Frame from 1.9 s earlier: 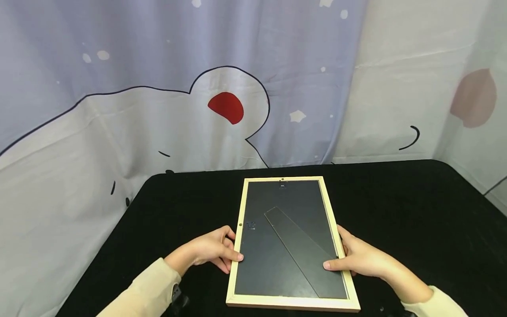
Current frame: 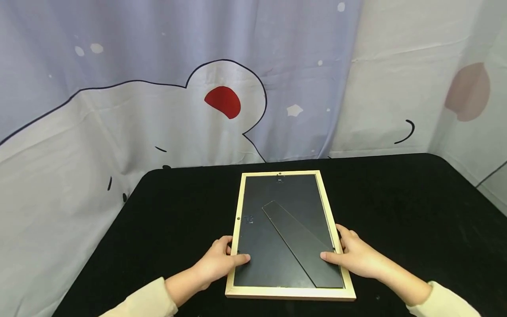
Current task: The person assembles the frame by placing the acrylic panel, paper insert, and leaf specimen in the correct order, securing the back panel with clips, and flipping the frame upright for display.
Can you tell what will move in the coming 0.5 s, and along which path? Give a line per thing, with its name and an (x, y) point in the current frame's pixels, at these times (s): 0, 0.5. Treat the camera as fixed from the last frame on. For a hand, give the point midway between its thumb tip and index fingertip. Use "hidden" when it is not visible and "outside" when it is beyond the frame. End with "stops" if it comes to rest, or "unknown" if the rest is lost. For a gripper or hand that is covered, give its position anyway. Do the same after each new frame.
left hand: (240, 248) (252, 258)

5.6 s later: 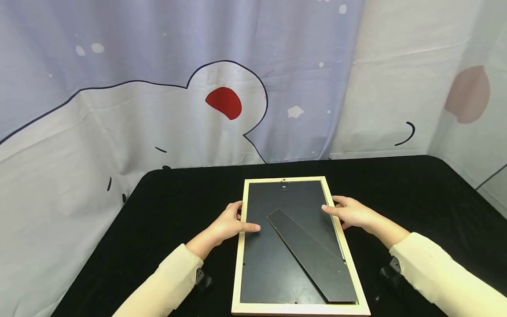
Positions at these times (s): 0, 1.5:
left hand: (251, 214) (251, 202)

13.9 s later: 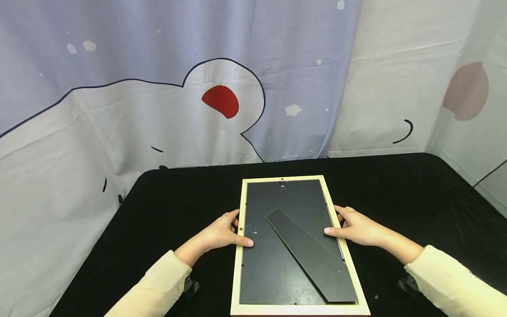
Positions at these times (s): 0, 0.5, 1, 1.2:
left hand: (246, 226) (248, 236) stops

